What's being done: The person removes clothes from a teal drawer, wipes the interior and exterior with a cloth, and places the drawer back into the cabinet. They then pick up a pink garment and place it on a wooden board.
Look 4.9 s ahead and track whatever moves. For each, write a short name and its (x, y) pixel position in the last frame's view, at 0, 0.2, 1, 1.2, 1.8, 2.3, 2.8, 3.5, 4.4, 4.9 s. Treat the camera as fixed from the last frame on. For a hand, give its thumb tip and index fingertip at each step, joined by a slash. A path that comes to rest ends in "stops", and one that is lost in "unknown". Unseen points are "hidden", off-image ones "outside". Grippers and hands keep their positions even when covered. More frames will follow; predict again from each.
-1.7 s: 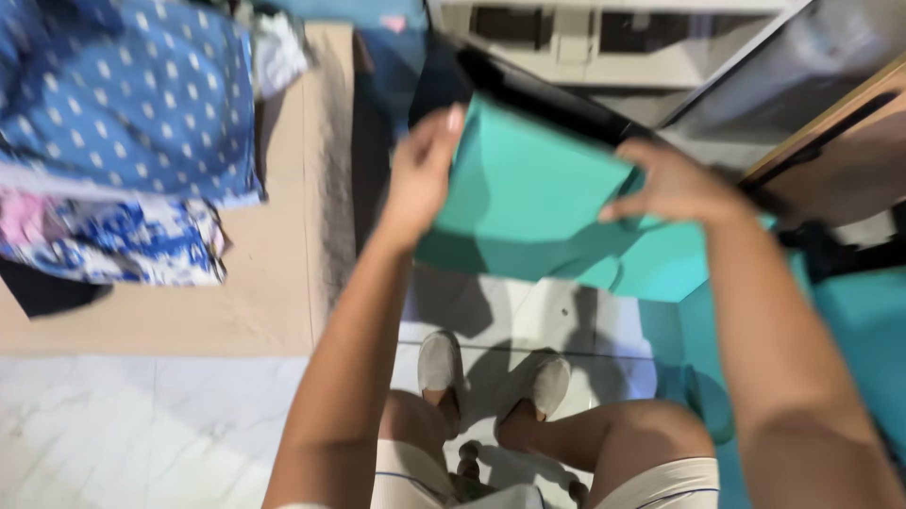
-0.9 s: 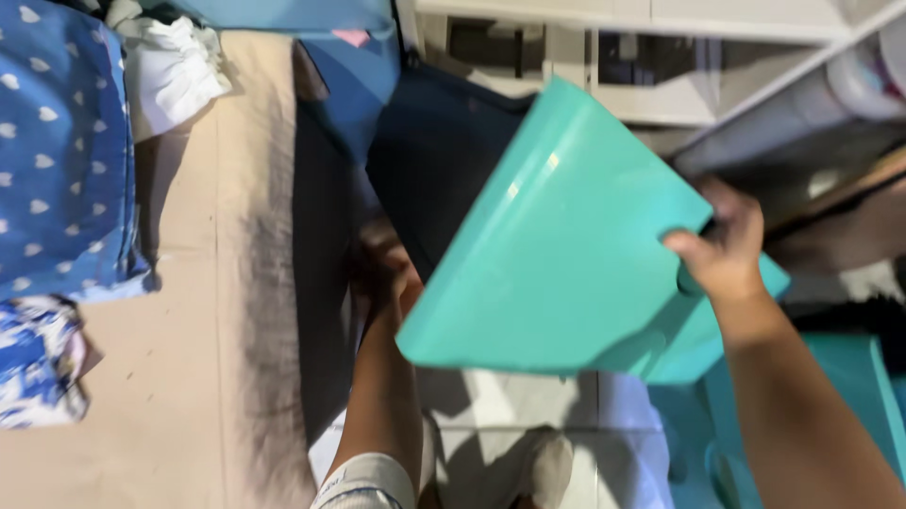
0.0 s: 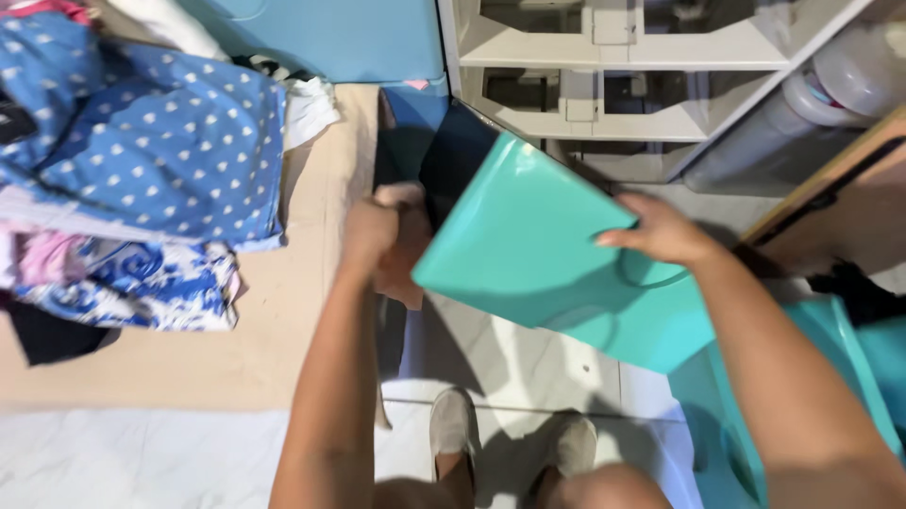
teal drawer with black interior: (552, 240) (547, 234) (567, 249) (570, 256) (550, 277) stops
pink garment: (403, 243) (367, 209) (392, 224) (382, 227) (235, 261) stops
wooden lap desk board: (842, 205) (842, 205) (842, 205) (842, 205) (842, 205) (842, 205) (842, 205) (864, 212) outside outside
left hand: (415, 238)/(395, 219) (338, 200)/(344, 194) (366, 232)/(364, 217) (354, 228)/(348, 206) (188, 286)/(169, 293) (492, 193)/(441, 162) (857, 180)/(810, 136) (869, 161)/(847, 170) (881, 187)/(853, 189) outside
right hand: (599, 244)/(609, 207) (524, 286)/(523, 253) (502, 322)/(507, 304) (510, 327)/(512, 307) (333, 272)/(334, 223) (581, 200)/(609, 141) outside outside/(895, 244) outside outside

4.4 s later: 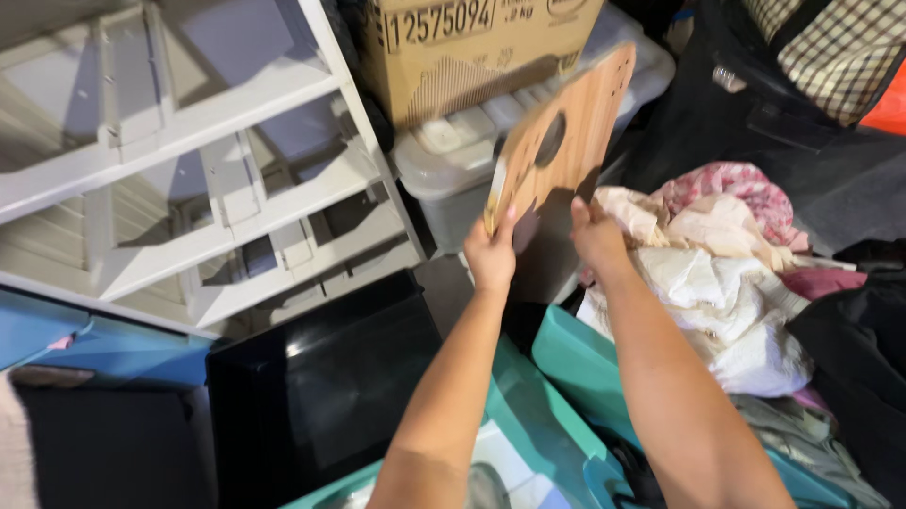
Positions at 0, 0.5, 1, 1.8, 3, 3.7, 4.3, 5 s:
wooden lap desk board: (559, 163) (499, 159) outside outside outside outside stops
left hand: (510, 210)/(504, 213) (355, 249)/(361, 230) outside outside outside outside outside outside
right hand: (577, 200)/(585, 200) (610, 182)/(632, 175) (287, 148)/(343, 157) outside outside (154, 470)/(163, 457) outside outside

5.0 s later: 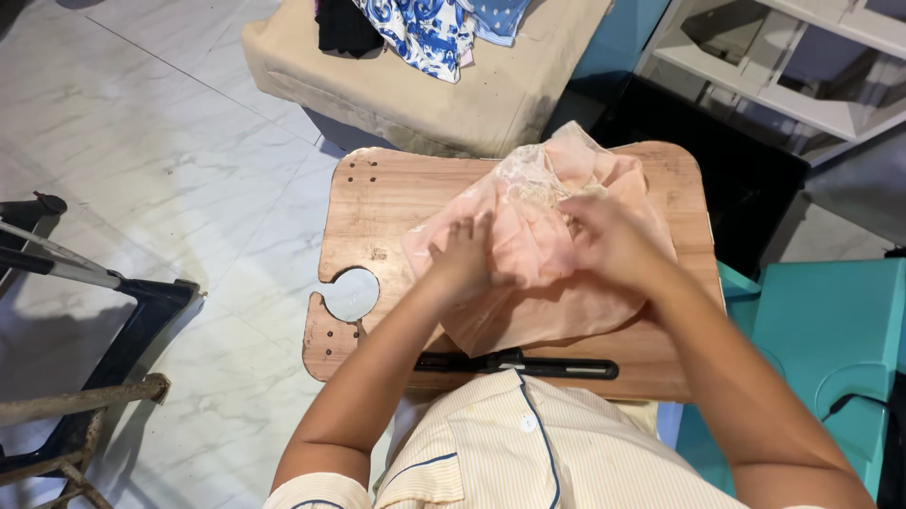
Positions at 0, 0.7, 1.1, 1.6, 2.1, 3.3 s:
pink garment: (538, 238) (568, 237) (560, 238) (556, 237) (472, 228) (421, 233)
left hand: (519, 281)/(486, 208) (562, 252)/(532, 181) (545, 228)/(532, 187) (488, 171)/(498, 170) (218, 218)/(248, 170) (228, 232)/(240, 204)
right hand: (564, 257)/(565, 209) (696, 170)/(691, 149) (655, 200)/(661, 194) (673, 203)/(661, 202) (803, 195)/(824, 179) (440, 267)/(434, 222)

